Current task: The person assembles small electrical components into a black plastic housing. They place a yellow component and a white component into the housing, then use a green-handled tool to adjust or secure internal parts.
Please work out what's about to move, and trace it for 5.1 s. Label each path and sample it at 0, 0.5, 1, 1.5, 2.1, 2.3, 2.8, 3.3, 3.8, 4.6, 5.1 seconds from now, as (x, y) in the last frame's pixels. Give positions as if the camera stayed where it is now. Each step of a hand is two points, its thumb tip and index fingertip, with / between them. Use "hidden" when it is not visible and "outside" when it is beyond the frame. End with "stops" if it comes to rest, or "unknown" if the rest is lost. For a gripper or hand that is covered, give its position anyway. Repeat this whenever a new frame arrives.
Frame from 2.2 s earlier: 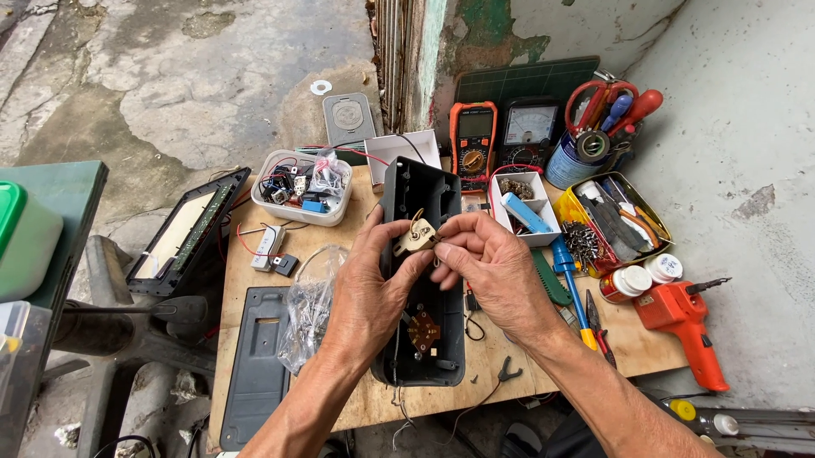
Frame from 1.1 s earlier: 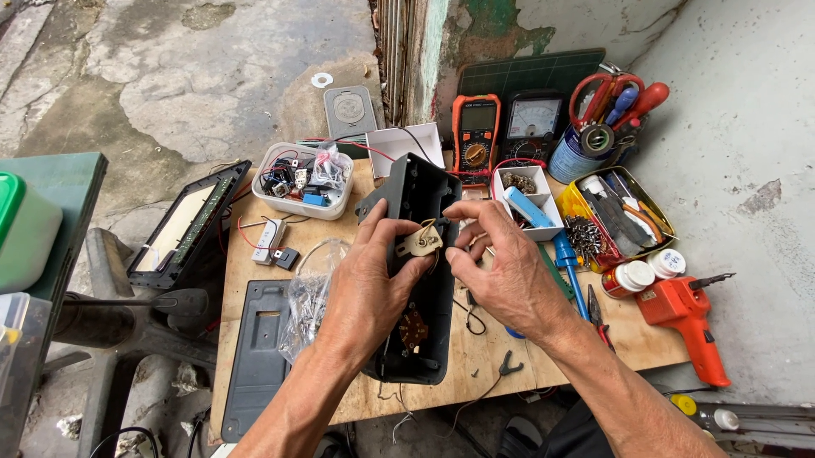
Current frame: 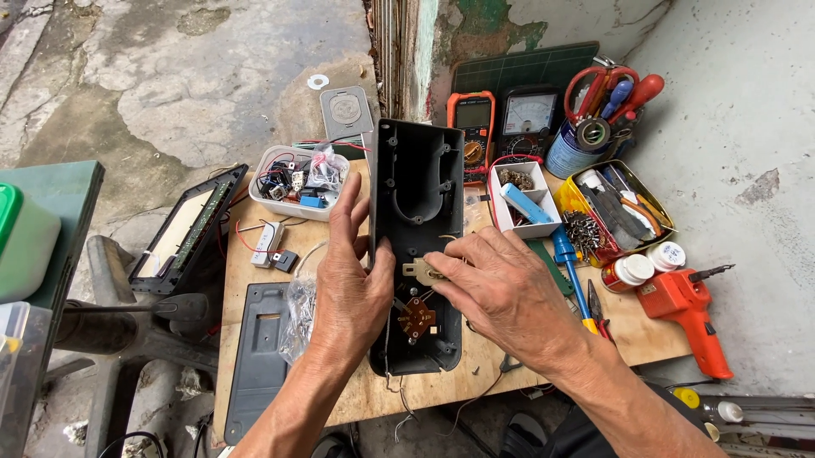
black plastic housing: (418, 248) (414, 244) (416, 250) (426, 254) (419, 245) (418, 245) (398, 229) (407, 230) (416, 236) (406, 237) (408, 237)
beige timer component: (425, 270) (423, 271) (427, 270) (438, 268) (435, 262) (431, 259) (428, 247) (437, 252) (444, 260) (437, 270) (433, 257)
left hand: (386, 239)/(356, 176) (384, 241)/(351, 182) (392, 235)/(374, 201) (414, 250)/(413, 242) (435, 266)/(416, 237) (442, 260)/(412, 242) (420, 252)/(394, 238) (429, 256)/(404, 240) (434, 257)/(413, 236) (420, 259)/(397, 243) (421, 254)/(403, 241)
right hand: (435, 278)/(429, 257) (433, 284)/(432, 262) (435, 282)/(431, 260) (450, 283)/(439, 259) (451, 274)/(441, 252) (452, 271)/(432, 257) (441, 292)/(439, 275) (453, 265)/(455, 235) (461, 271)/(451, 246) (451, 283)/(444, 252) (451, 266)/(442, 237)

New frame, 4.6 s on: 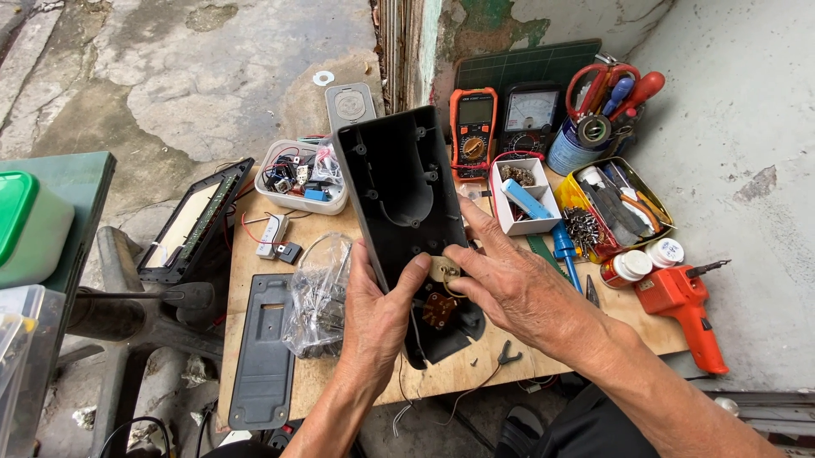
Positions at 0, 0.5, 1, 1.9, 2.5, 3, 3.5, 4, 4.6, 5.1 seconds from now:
black plastic housing: (411, 235) (414, 236) (422, 241) (424, 244) (416, 280) (408, 294) (407, 292) (412, 294) (413, 299) (472, 377)
beige timer component: (442, 268) (438, 256) (437, 257) (442, 263) (430, 276) (574, 269) hidden hidden (533, 374) hidden
left hand: (425, 257)/(402, 241) (426, 253)/(408, 240) (436, 256)/(419, 240) (446, 263)/(424, 245) (442, 301)/(421, 271) (420, 313)/(407, 288) (427, 318)/(405, 289) (433, 326)/(417, 303) (435, 318)/(410, 291) (382, 335)/(415, 327)
right hand: (455, 282)/(449, 251) (456, 265)/(447, 236) (457, 267)/(447, 246) (461, 267)/(463, 266) (449, 277)/(440, 261) (561, 294)/(544, 262) (471, 319)/(468, 306) (471, 309)/(467, 321) (515, 326)/(505, 299) (523, 299)/(498, 291)

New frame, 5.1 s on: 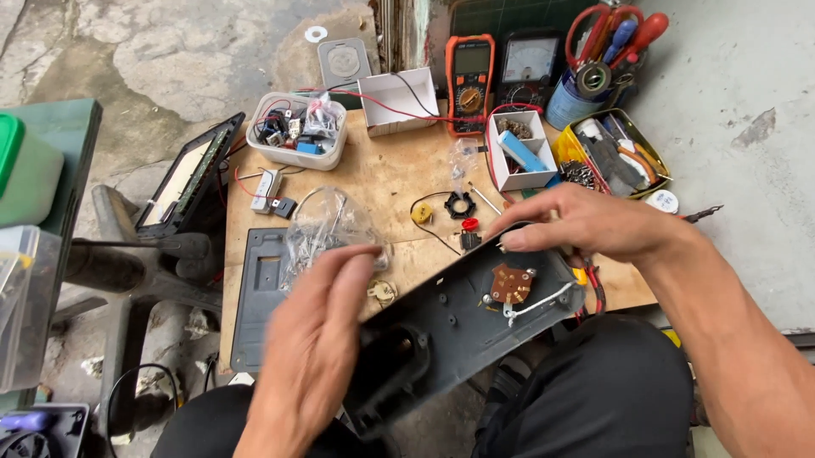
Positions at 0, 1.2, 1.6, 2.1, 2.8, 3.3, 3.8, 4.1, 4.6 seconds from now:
black plastic housing: (456, 324) (424, 333) (423, 325) (424, 323) (427, 324) (429, 333) stops
beige timer component: hidden (402, 216) (432, 339) (408, 336) (410, 334) (429, 273) (415, 262) (409, 260) (409, 281)
left hand: (365, 277)/(400, 275) (389, 309)/(402, 301) (378, 309)/(389, 303) (376, 308)/(381, 314) (380, 310)/(383, 318) (384, 311)/(393, 310) (383, 313)/(394, 309) (384, 312)/(395, 309) (383, 314)/(387, 316)
right hand: (505, 250)/(483, 245) (380, 234)/(381, 230) (408, 345)/(409, 347) (399, 347)/(395, 356) (402, 345)/(399, 351) (394, 278)/(396, 290) (412, 252)/(408, 244) (413, 261)/(405, 248) (416, 300)/(407, 276)

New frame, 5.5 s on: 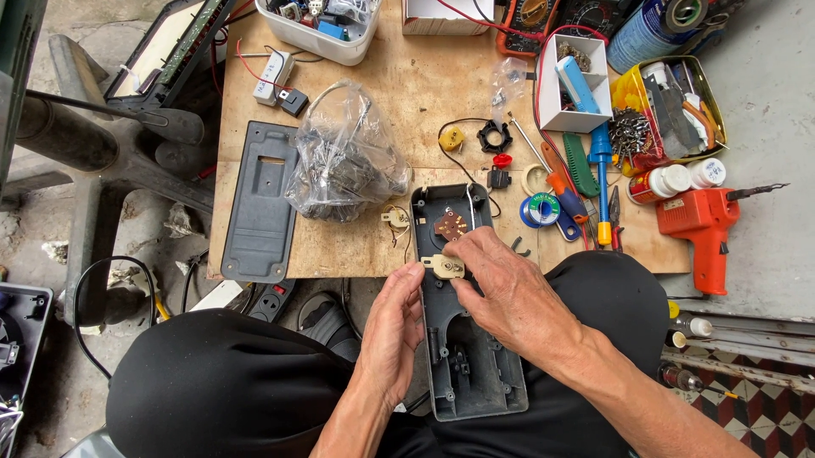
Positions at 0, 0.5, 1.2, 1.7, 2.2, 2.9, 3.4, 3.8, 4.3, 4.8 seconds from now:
black plastic housing: (465, 304) (465, 307) (470, 312) (466, 312) (467, 316) (458, 318) stops
beige timer component: (444, 266) (452, 258) (444, 274) (441, 269) (448, 280) (439, 282) (459, 245) (443, 280) stops
left hand: (421, 269)/(427, 268) (421, 269)/(429, 267) (427, 274)/(432, 274) (426, 275)/(433, 275) (424, 278)/(434, 279) (420, 276)/(444, 277) (419, 279)/(439, 285) (420, 281)/(439, 286) (422, 282)/(443, 284) (428, 290)/(444, 298)
right hand: (457, 283)/(447, 258) (456, 279)/(446, 247) (449, 272)/(471, 289) (463, 270)/(467, 282) (456, 290)/(450, 268) (451, 291)/(450, 282) (462, 262)/(462, 243) (452, 293)/(448, 277) (449, 293)/(449, 280) (455, 287)/(458, 289)

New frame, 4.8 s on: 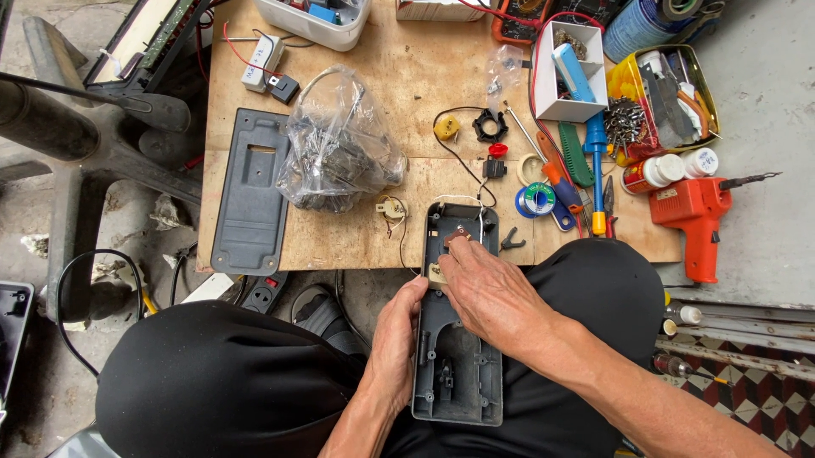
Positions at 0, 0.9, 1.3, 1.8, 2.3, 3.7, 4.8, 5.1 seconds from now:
black plastic housing: (457, 316) (457, 319) (457, 320) (460, 313) (465, 312) (449, 318) (443, 317) (443, 306)
beige timer component: (437, 274) (438, 280) (438, 280) (440, 276) (445, 290) (430, 282) stops
left hand: (424, 282)/(440, 290) (438, 294)/(446, 273) (439, 294)/(449, 276) (435, 295)/(437, 273) (437, 305)/(430, 269) (422, 288)/(430, 280) (417, 290)/(424, 280) (417, 291)/(411, 285)
right hand: (451, 279)/(453, 281) (451, 283)/(450, 286) (458, 285)/(452, 288) (445, 291)/(445, 261) (457, 304)/(463, 272) (459, 285)/(454, 246) (441, 293)/(451, 291) (442, 289)/(459, 292)

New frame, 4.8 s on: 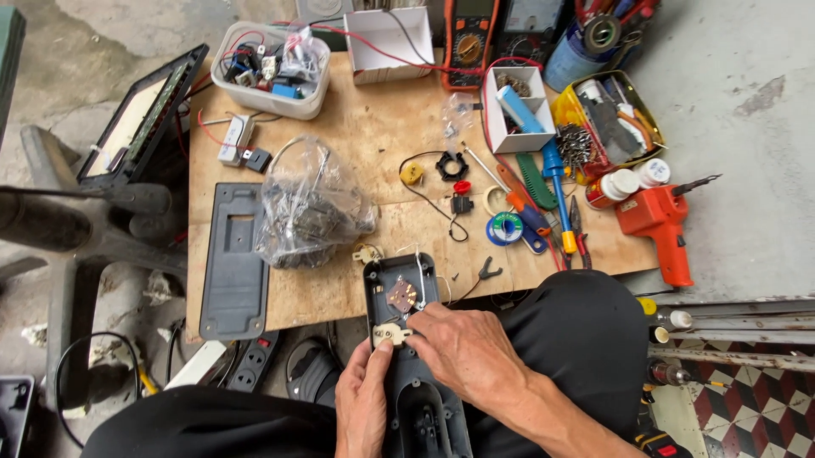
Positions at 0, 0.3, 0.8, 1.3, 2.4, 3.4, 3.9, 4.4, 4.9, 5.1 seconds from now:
black plastic housing: (415, 365) (416, 353) (403, 347) (400, 341) (402, 338) (410, 333) (411, 333) (374, 324) (373, 309) (365, 305)
beige timer component: (391, 335) (394, 336) (478, 196) (439, 226) stops
small black switch: (461, 204) (461, 204) (461, 208) (461, 213) (484, 196) (430, 201) stops
green utility knife: (535, 181) (535, 181) (535, 181) (535, 181) (535, 181) (535, 181) (524, 177) (583, 211) (425, 292) (401, 306)
left hand: (385, 342)/(395, 329) (387, 342)/(385, 336) (384, 349)/(382, 342) (387, 352)/(385, 340) (388, 343)/(388, 335) (402, 354)/(396, 346) (397, 351)/(386, 339) (358, 314)/(346, 301) (350, 295)/(345, 275) (346, 290)/(334, 279)
right hand: (410, 342)/(420, 338) (412, 337)/(428, 338) (498, 220)/(498, 228) (468, 221)/(462, 209) (500, 202)/(495, 192) (532, 204)/(522, 214) (519, 195)/(536, 181) (599, 205)/(571, 199) (434, 313)/(428, 292) (404, 323)/(409, 324)

